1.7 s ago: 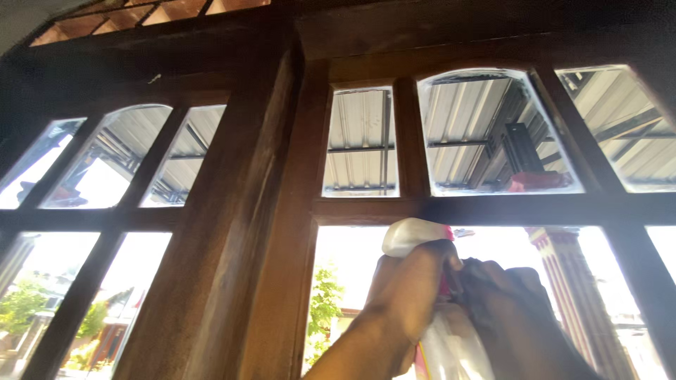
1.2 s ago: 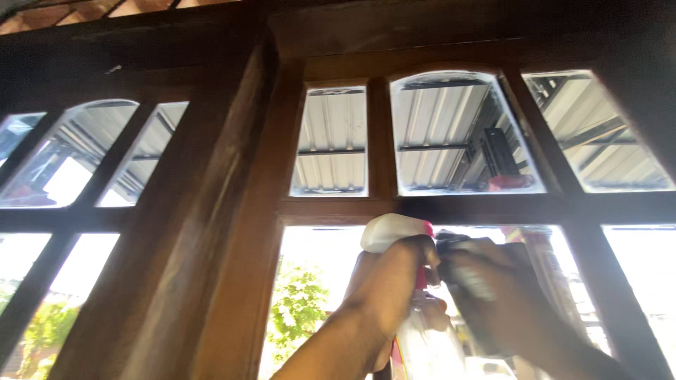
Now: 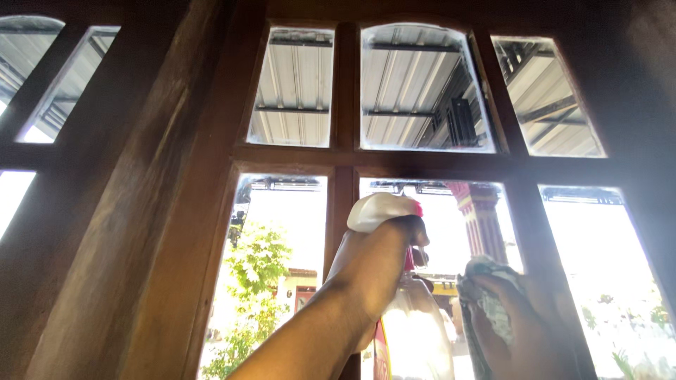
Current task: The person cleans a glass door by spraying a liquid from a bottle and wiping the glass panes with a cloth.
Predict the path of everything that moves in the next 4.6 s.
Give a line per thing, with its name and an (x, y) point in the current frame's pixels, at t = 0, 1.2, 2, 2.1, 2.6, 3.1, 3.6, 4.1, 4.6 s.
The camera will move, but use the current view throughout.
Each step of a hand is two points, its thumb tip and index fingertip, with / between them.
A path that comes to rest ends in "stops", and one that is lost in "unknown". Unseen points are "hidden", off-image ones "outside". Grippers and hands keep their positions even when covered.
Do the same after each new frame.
clear spray bottle with pink nozzle: (406, 296) outside outside outside outside outside outside outside outside
green and white checked cloth: (490, 301) outside outside outside outside outside outside outside outside
left hand: (426, 242)/(428, 234) (406, 363)/(410, 367) outside outside outside outside outside outside outside
right hand: (476, 307)/(478, 271) outside outside outside outside outside outside outside outside

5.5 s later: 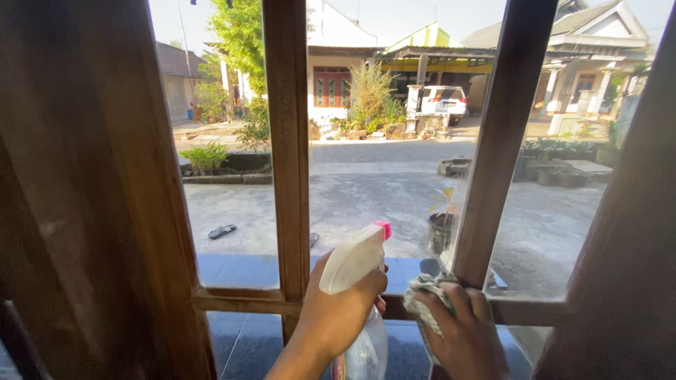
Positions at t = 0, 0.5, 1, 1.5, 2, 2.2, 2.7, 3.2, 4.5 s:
clear spray bottle with pink nozzle: (361, 315) (410, 302) (419, 287) (390, 302) (354, 308) (349, 308) (327, 303) (348, 282) (373, 219)
green and white checked cloth: (429, 303) (481, 193) (508, 209) (484, 252) (448, 231) (398, 265) (403, 185) (441, 241) (431, 158)
left hand: (380, 276)/(383, 272) (435, 267)/(440, 260) (451, 241)/(452, 247) (412, 272)/(411, 269) (382, 286)/(375, 265) (374, 287)/(369, 266) (349, 275)/(347, 252) (370, 256)/(373, 238) (394, 177)/(403, 174)
right hand: (420, 327)/(411, 290) (467, 199)/(474, 165) (492, 212)/(502, 181) (469, 255)/(475, 226) (428, 250)/(438, 219) (385, 285)/(380, 265) (383, 207)/(390, 170) (428, 259)/(428, 233) (419, 173)/(414, 134)

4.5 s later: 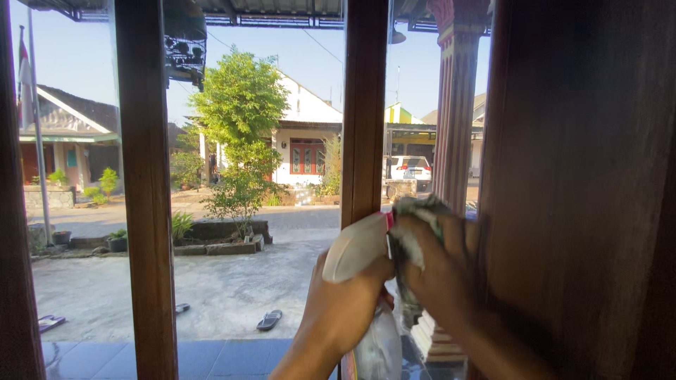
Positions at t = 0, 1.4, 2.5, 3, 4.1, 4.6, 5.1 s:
clear spray bottle with pink nozzle: (370, 306) (383, 116) outside outside (392, 44) (384, 136) (351, 215)
green and white checked cloth: (416, 241) (445, 120) outside outside outside (442, 129) (414, 260)
left hand: (387, 264)/(394, 259) (406, 39)/(413, 55) outside outside outside (406, 81)/(410, 55) (375, 171)/(374, 174)
right hand: (406, 254)/(399, 219) (419, 153)/(419, 112) (412, 35)/outside outside outside (427, 147)/(444, 98) (406, 283)/(408, 246)

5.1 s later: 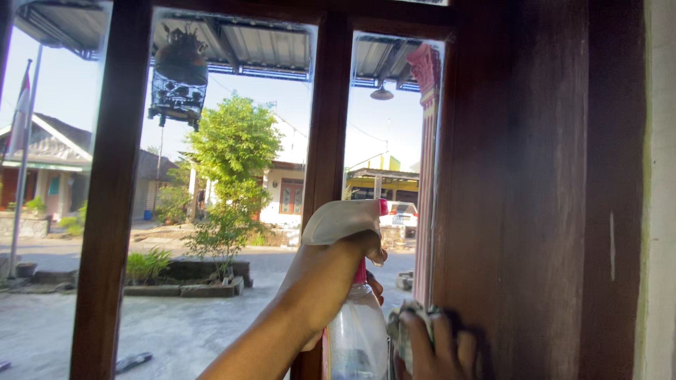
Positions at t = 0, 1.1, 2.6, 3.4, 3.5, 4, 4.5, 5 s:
clear spray bottle with pink nozzle: (353, 296) outside hidden hidden hidden hidden hidden outside
green and white checked cloth: (412, 332) outside hidden hidden hidden hidden hidden outside
left hand: (379, 249)/(377, 250) (379, 351)/(382, 352) unknown
right hand: (404, 359)/(407, 316) (410, 361)/(417, 335) unknown

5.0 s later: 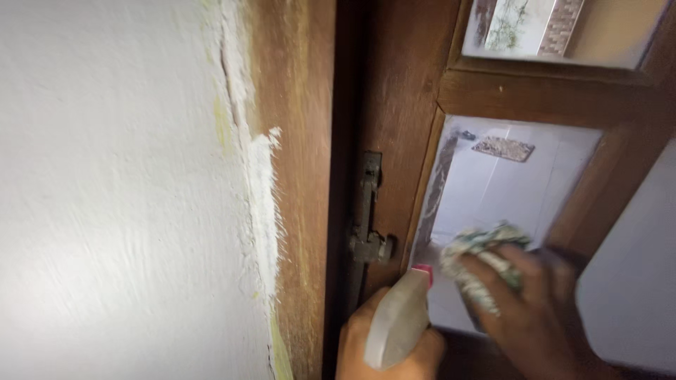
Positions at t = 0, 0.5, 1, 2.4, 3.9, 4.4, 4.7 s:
clear spray bottle with pink nozzle: (399, 336) (418, 292) (402, 286) (386, 279) (467, 240) (582, 220) (651, 221)
green and white checked cloth: (484, 264) (476, 264) (442, 271) (457, 247) (511, 122) (591, 175) outside
left hand: (428, 321)/(431, 266) (450, 262)/(443, 228) (439, 224)/(432, 223) (417, 214)/(421, 214) (512, 164)/(508, 178) (642, 155)/(631, 171) outside
right hand: (471, 312)/(467, 262) (473, 313)/(460, 288) (442, 307)/(436, 271) (464, 294)/(445, 257) (468, 178)/(478, 126) (579, 212)/(580, 166) outside

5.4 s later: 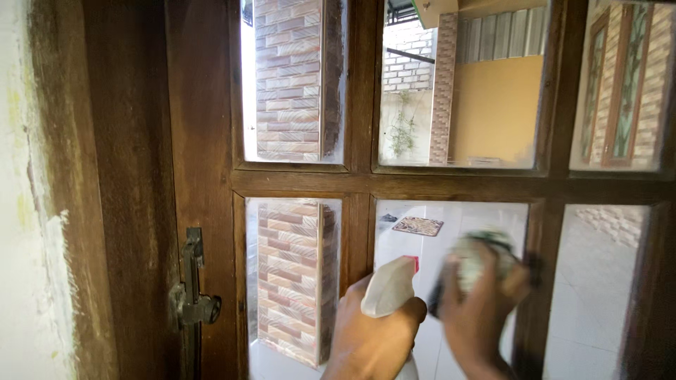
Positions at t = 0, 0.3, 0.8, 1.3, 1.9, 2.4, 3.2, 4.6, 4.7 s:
clear spray bottle with pink nozzle: (393, 329) (391, 322) (359, 332) (341, 325) (325, 325) (323, 353) (414, 364) (566, 272) (564, 270)
green and white checked cloth: (473, 266) (438, 343) (405, 306) (439, 240) (448, 231) (422, 342) (456, 360) (604, 257) (608, 259)
left hand: (419, 301)/(410, 267) (412, 283)/(408, 271) (380, 278)/(380, 268) (362, 285)/(365, 271) (348, 289)/(351, 269) (350, 308)/(349, 307) (438, 327)/(436, 321) (600, 251)/(578, 241) (604, 246)/(574, 234)
right hand: (446, 272)/(470, 249) (429, 366)/(420, 350) (393, 343)/(390, 301) (418, 244)/(442, 221) (427, 239)/(464, 213) (412, 368)/(407, 342) outside/(450, 366) (586, 256)/(602, 247) (590, 252)/(608, 244)

